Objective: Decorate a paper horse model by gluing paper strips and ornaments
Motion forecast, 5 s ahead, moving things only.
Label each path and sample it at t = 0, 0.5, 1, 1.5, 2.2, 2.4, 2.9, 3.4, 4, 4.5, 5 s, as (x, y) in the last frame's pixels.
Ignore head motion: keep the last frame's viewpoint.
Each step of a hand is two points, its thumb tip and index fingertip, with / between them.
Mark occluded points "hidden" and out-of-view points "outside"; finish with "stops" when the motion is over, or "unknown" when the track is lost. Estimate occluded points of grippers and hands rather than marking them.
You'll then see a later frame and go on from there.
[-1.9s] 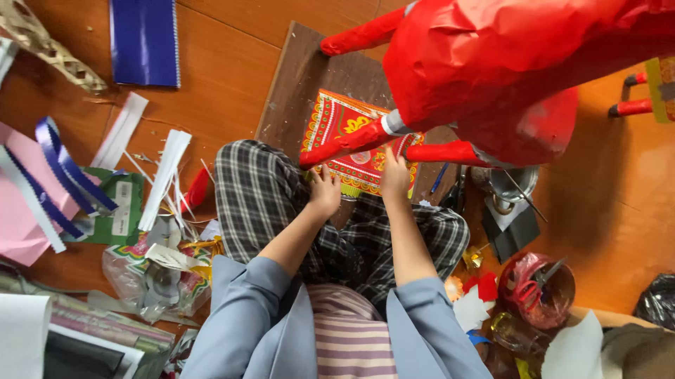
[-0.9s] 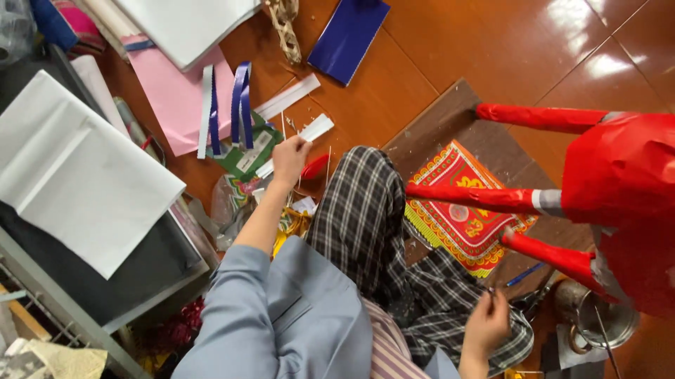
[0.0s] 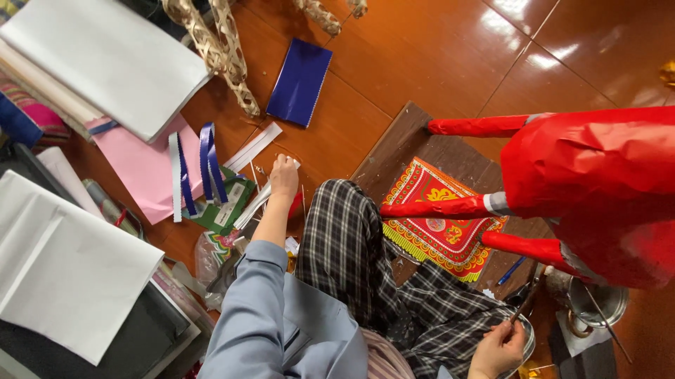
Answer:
long white paper strip: (264, 196) (262, 131) (421, 243) (594, 162) (574, 131) (577, 124) (425, 86) stops
colorful dragon paper ornament: hidden hidden hidden hidden hidden hidden hidden (509, 365) (495, 350) (530, 360) (600, 311)
thin wooden glue stick: (525, 303) (581, 321) (591, 334) stops
left hand: (286, 167)/(290, 165) (265, 140)/(265, 137) (564, 297)/(586, 295) outside outside outside outside outside outside (522, 366)/(520, 366) (458, 311)/(454, 306)
right hand: (510, 321)/(513, 318) (583, 339)/(593, 338) (594, 321)/(617, 323) outside unknown

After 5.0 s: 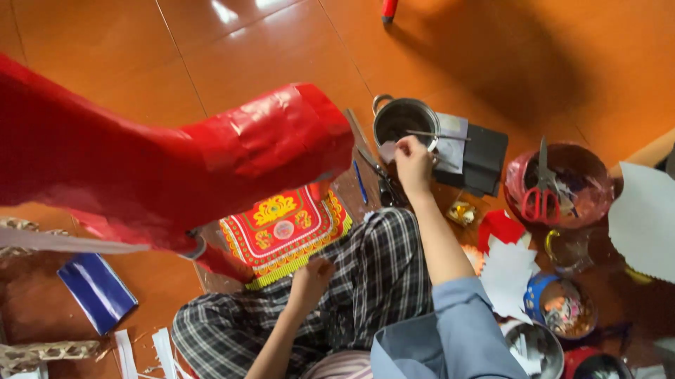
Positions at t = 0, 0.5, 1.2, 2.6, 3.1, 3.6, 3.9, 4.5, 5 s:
colorful dragon paper ornament: (389, 151) (377, 148) (257, 261) (44, 60) hidden hidden hidden hidden hidden
stack of gray paper cutouts: hidden hidden hidden hidden hidden hidden outside outside (223, 351)
left hand: (333, 270)/(331, 268) (323, 278)/(325, 278) (237, 283)/(235, 287) outside outside outside outside outside (230, 359)/(222, 346)
right hand: (399, 149)/(397, 146) (374, 144)/(382, 151) (250, 276)/(239, 242) outside (280, 175)/(275, 166) (324, 246)/(328, 248) (327, 248)/(328, 245) (287, 290)/(288, 288) (238, 354)/(243, 350)

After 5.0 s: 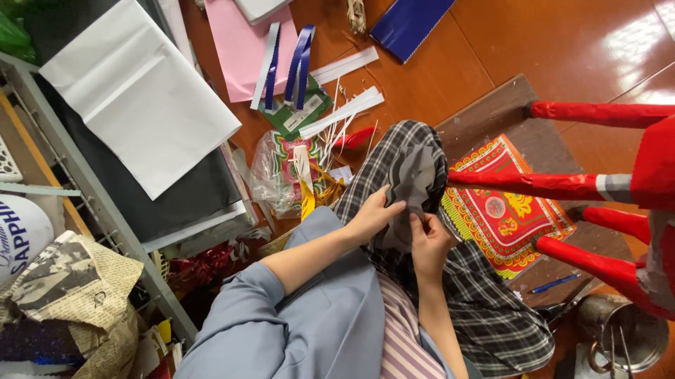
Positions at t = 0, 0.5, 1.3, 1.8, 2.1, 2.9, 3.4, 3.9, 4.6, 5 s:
gray paper stirrup cutout: hidden hidden hidden (433, 209) (443, 219) (483, 225) (471, 228) (478, 226) (499, 208) (511, 210)
stack of gray paper cutouts: (407, 195) (395, 190) (401, 198) (319, 176) (274, 175) hidden hidden hidden (282, 161) (282, 161)
left hand: (402, 204)/(404, 189) (385, 190)/(390, 187) (406, 218)/(404, 195) (332, 173)/(331, 164) (287, 172)/(269, 166) (494, 218)/(510, 212) (475, 218)/(471, 214) (475, 220)/(470, 216) (481, 215)/(494, 210) (458, 197)/(470, 196)
right hand: (411, 213)/(414, 218) (404, 212)/(403, 209) (405, 218)/(409, 218) (433, 220)/(443, 214) (443, 227)/(448, 219) (485, 221)/(486, 219) (497, 223)/(496, 223) (464, 233)/(472, 227) (442, 226)/(461, 220) (460, 216)/(463, 214)

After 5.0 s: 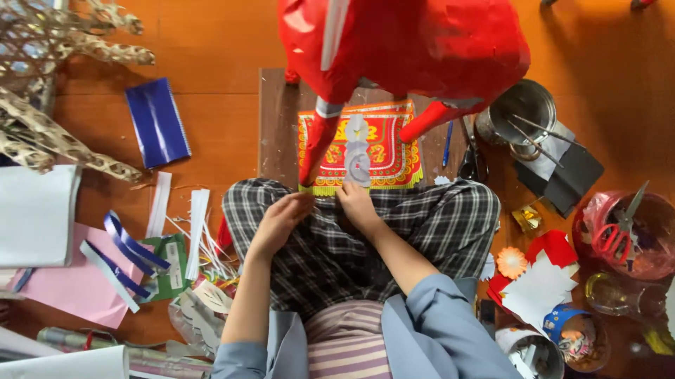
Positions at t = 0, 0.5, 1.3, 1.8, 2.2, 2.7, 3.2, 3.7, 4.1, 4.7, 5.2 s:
gray paper stirrup cutout: (358, 151) (353, 152) (362, 174) (357, 239) (384, 202) (421, 146) (424, 121) (425, 117) (422, 116) (418, 134) (418, 134)
red and yellow paper saddle cloth: (359, 147) (348, 158) (361, 182) (368, 261) (401, 216) (446, 156) (446, 122) (445, 118) (442, 115) (428, 113) (426, 111)
left hand: (298, 204)/(306, 192) (278, 193)/(291, 179) (307, 192)/(304, 183) (329, 211)/(331, 186) (345, 157)/(346, 154) (343, 96)/(345, 103) (334, 101)/(328, 108) (334, 96)/(324, 102) (406, 86)/(408, 76) (479, 47)/(456, 16) (480, 44)/(467, 8)
right hand: (339, 193)/(339, 189) (333, 184)/(335, 186) (352, 208)/(347, 204) (358, 267)/(356, 256) (420, 178)/(421, 173) (508, 110)/(513, 101) (517, 86)/(515, 94) (517, 78)/(515, 89) (516, 78)/(513, 94) (513, 78)/(511, 90) (516, 104)/(523, 85)

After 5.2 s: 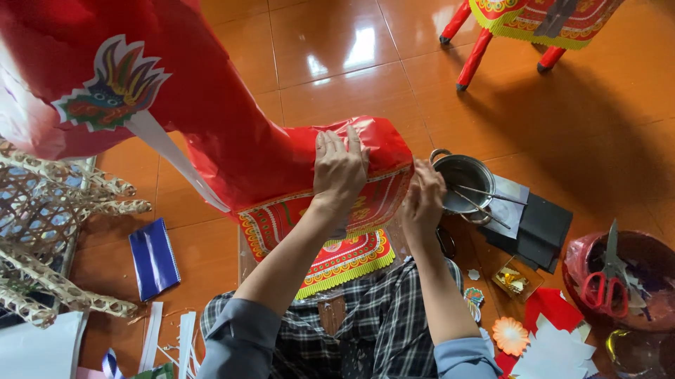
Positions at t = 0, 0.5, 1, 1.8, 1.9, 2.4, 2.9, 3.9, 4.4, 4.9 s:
red and yellow paper saddle cloth: (329, 211) (322, 217) (326, 213) (325, 213) (324, 213) (328, 218) (325, 221) (313, 218) (321, 213) (320, 218)
left hand: (368, 148)/(349, 127) (370, 148)/(352, 127) (370, 149)/(352, 128) (369, 150)/(354, 128) (369, 150)/(353, 128) (365, 150)/(363, 122) (253, 225)/(170, 191) (254, 207)/(185, 164) (255, 209)/(182, 156) (251, 214)/(181, 158)
right hand: (409, 187)/(411, 171) (372, 201)/(378, 171) (409, 171)/(410, 154) (406, 159)/(415, 150) (411, 171)/(410, 158) (414, 209)/(417, 193) (333, 246)/(329, 243) (273, 198)/(283, 151) (272, 227)/(257, 213) (326, 222)/(317, 209)

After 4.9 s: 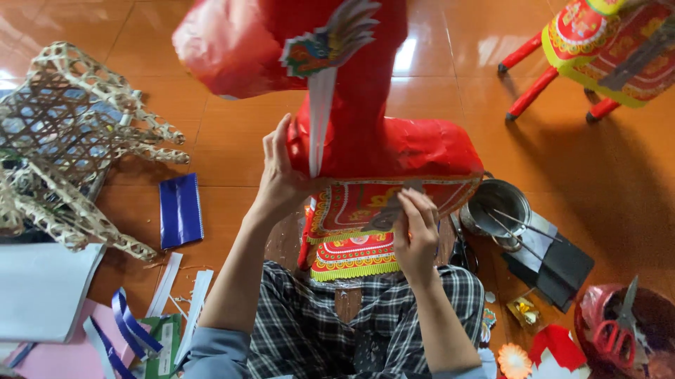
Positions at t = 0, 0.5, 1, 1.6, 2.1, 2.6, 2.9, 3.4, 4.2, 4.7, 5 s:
short white-backed gold strip: hidden hidden hidden outside (321, 283) (356, 262) (339, 263) (341, 254) (346, 256) stops
thin wooden glue stick: (516, 236) (516, 236) (516, 236) (516, 236) (516, 236) (516, 236) (499, 217) (474, 222) (384, 270) (363, 256) (363, 242)
left hand: (334, 186)/(285, 117) (323, 175)/(278, 121) (163, 315)/(158, 311) outside (323, 301)/(316, 285) (351, 276)/(352, 268) (345, 255)/(345, 257) (347, 260)/(347, 257) (347, 274)/(344, 262) (346, 280)/(345, 268) (346, 279)/(347, 273)
right hand: (401, 210)/(397, 196) (382, 272)/(379, 269) (390, 276)/(391, 272) (381, 274)/(382, 274) (330, 288)/(329, 274) (435, 229)/(436, 222) (509, 239)/(506, 229) (482, 241)/(474, 237) (392, 289)/(383, 277) (371, 276)/(366, 267) (360, 249)/(364, 256)

